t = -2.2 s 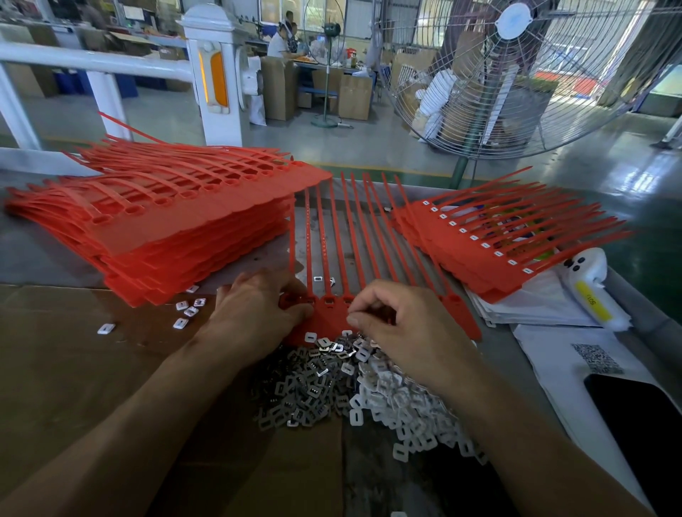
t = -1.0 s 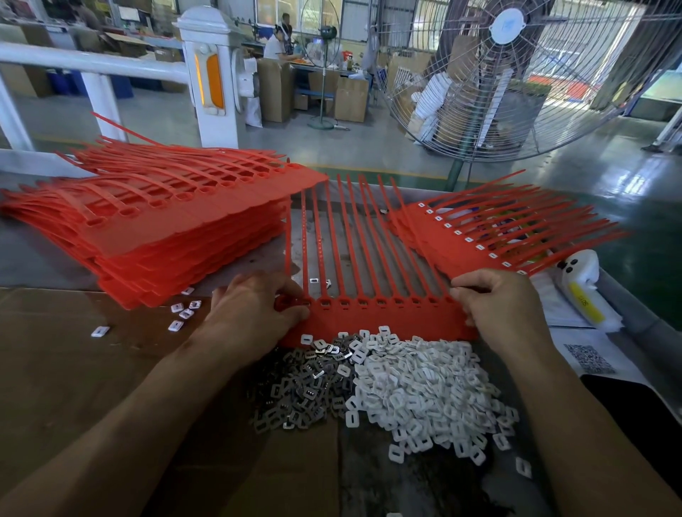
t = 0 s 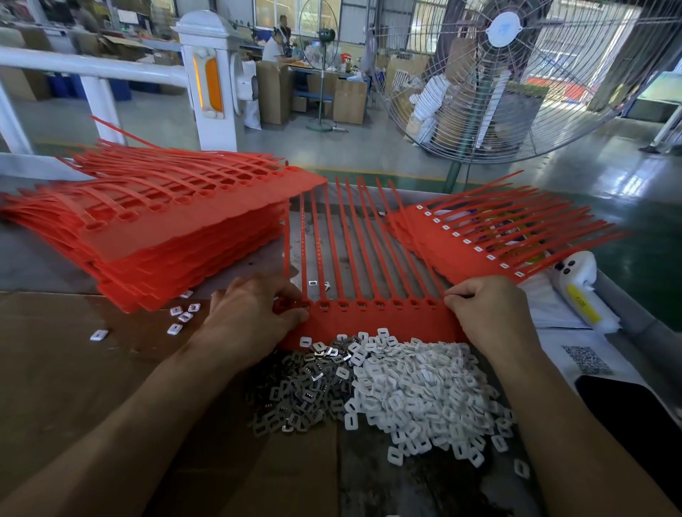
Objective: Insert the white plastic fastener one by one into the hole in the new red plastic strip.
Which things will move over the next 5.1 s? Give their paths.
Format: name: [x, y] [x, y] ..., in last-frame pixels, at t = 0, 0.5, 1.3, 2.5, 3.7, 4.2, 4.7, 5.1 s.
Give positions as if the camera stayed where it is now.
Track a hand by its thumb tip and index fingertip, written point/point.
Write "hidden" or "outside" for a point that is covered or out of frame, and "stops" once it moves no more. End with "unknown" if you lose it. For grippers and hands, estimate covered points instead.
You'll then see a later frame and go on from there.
white plastic fastener: hidden hidden hidden hidden [382, 340] [377, 308] [354, 300] hidden
left hand: [308, 305]/[304, 294] [310, 304]/[306, 296] [307, 303]/[304, 294] [308, 305]/[305, 294] [310, 305]/[302, 286] [318, 296]/[314, 280] [364, 311]/[355, 300] [339, 298]/[330, 293]
right hand: [451, 294]/[445, 292] [466, 291]/[452, 289] [461, 295]/[446, 293] [392, 356]/[389, 333] [379, 337]/[381, 338] [381, 298]/[379, 300] [361, 295]/[359, 295] [362, 298]/[360, 298]

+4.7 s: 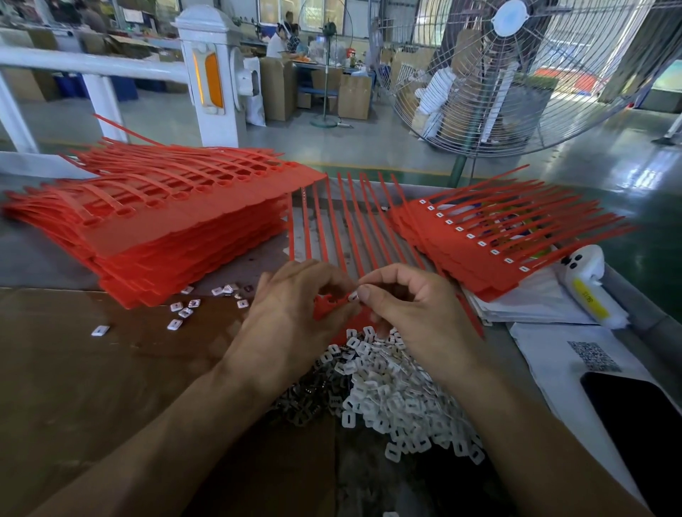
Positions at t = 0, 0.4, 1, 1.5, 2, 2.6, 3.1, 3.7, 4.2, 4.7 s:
white plastic fastener: hidden hidden hidden hidden hidden hidden [353, 293] [345, 287] [309, 282] [314, 297]
left hand: [363, 307]/[354, 296] [337, 294]/[329, 289] [296, 302]/[295, 298] [297, 303]/[299, 297] [293, 303]/[304, 297] [308, 288]/[304, 287] [353, 304]/[359, 290] [356, 293]/[346, 282] [319, 281]/[317, 277] [315, 295]/[312, 291]
right hand: [360, 291]/[358, 291] [361, 294]/[359, 294] [350, 315]/[350, 320] [351, 315]/[351, 321] [350, 315]/[351, 320] [352, 299]/[348, 300] [356, 290]/[357, 278] [354, 283]/[342, 293] [361, 283]/[354, 294] [356, 297]/[352, 307]

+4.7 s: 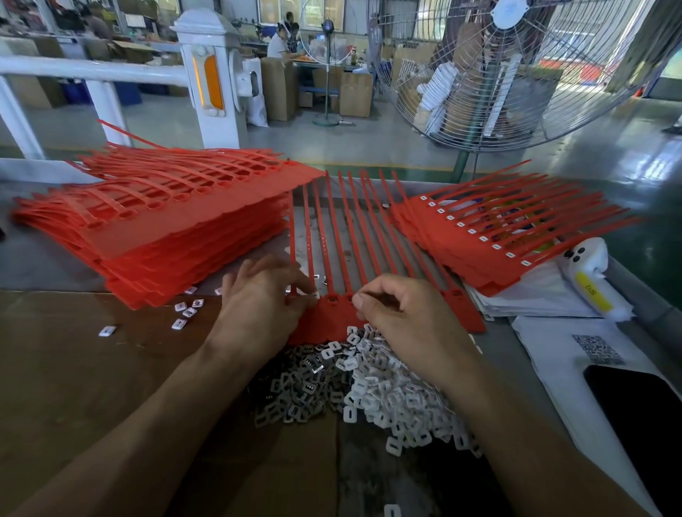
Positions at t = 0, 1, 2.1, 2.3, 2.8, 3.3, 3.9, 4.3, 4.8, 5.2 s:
white plastic fastener: hidden hidden [361, 305] [363, 295] [356, 294] [334, 298] [336, 301] hidden hidden hidden
left hand: [316, 293]/[313, 289] [321, 303]/[326, 294] [335, 302]/[337, 287] [358, 306]/[355, 291] [360, 300]/[356, 289] [338, 294]/[333, 290] [310, 296]/[340, 291] [304, 300]/[343, 287] [315, 302]/[343, 289] [319, 300]/[341, 292]
right hand: [356, 294]/[353, 304] [357, 297]/[353, 306] [364, 293]/[360, 300] [369, 282]/[362, 290] [364, 280]/[355, 294] [369, 279]/[362, 287] [371, 282]/[365, 289] [370, 283]/[364, 290] [361, 325]/[360, 327] [361, 347]/[364, 340]

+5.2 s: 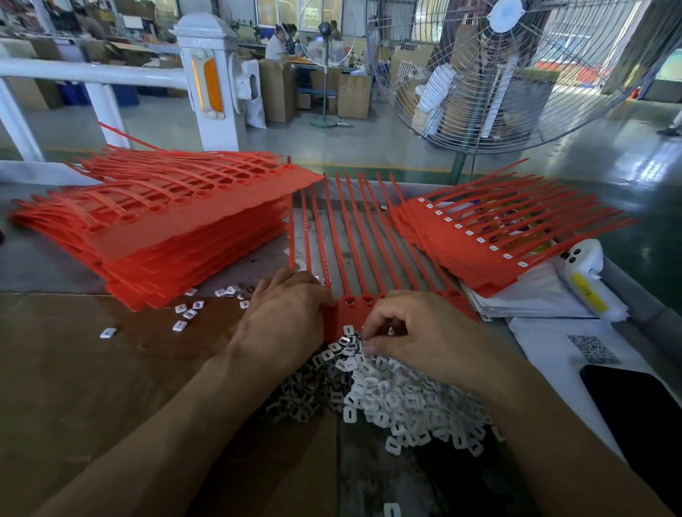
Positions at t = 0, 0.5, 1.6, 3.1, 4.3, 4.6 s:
left hand: [318, 301]/[340, 293] [336, 297]/[345, 285] [329, 298]/[324, 282] [326, 299]/[324, 283] stops
right hand: [360, 347]/[363, 340] [367, 300]/[358, 295] [360, 281]/[356, 288] [362, 296]/[344, 291] [344, 322]/[339, 316] [335, 331]/[335, 324]

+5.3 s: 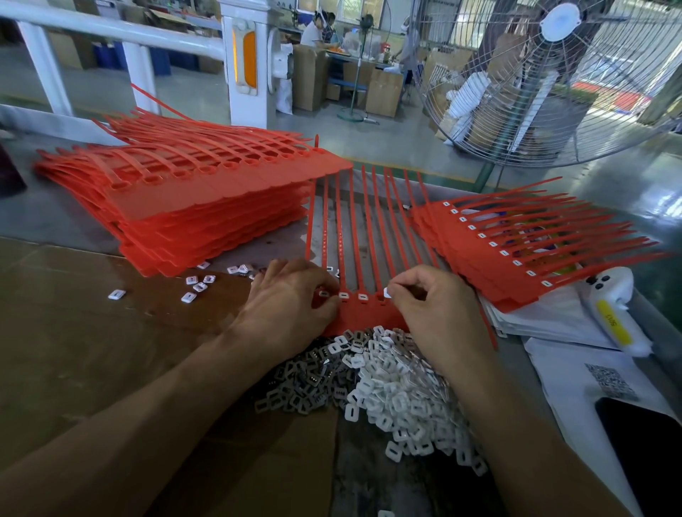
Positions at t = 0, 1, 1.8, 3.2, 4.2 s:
right hand: [393, 284]/[388, 289] [394, 292]/[382, 294] [398, 300]/[375, 284] [404, 301]/[396, 296] [405, 286]/[402, 296]

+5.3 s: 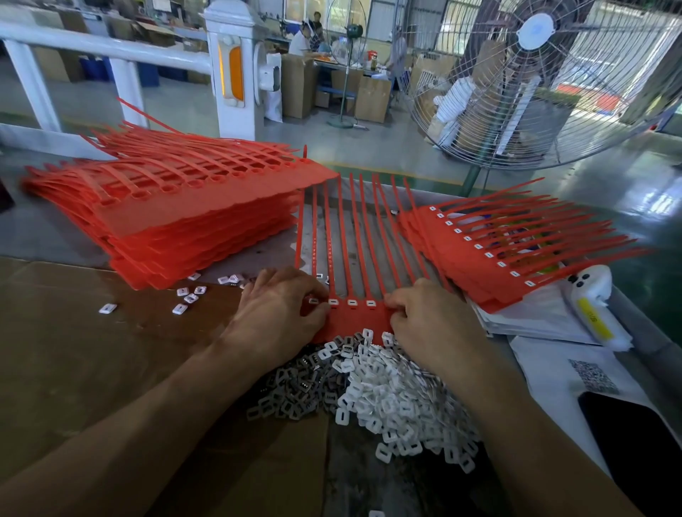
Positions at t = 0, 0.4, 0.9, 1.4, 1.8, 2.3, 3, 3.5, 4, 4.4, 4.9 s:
white plastic fastener: hidden hidden hidden hidden [385, 337] [383, 337] [420, 299] [407, 303] stops
right hand: [397, 305]/[380, 301] [403, 306]/[383, 299] [399, 308]/[381, 300] [397, 307]/[380, 297] [392, 311]/[381, 298] [378, 339]/[385, 336] [423, 294]/[420, 294] [411, 293]/[399, 296] [407, 298]/[397, 293] [425, 300]/[408, 296] [419, 304]/[408, 308]

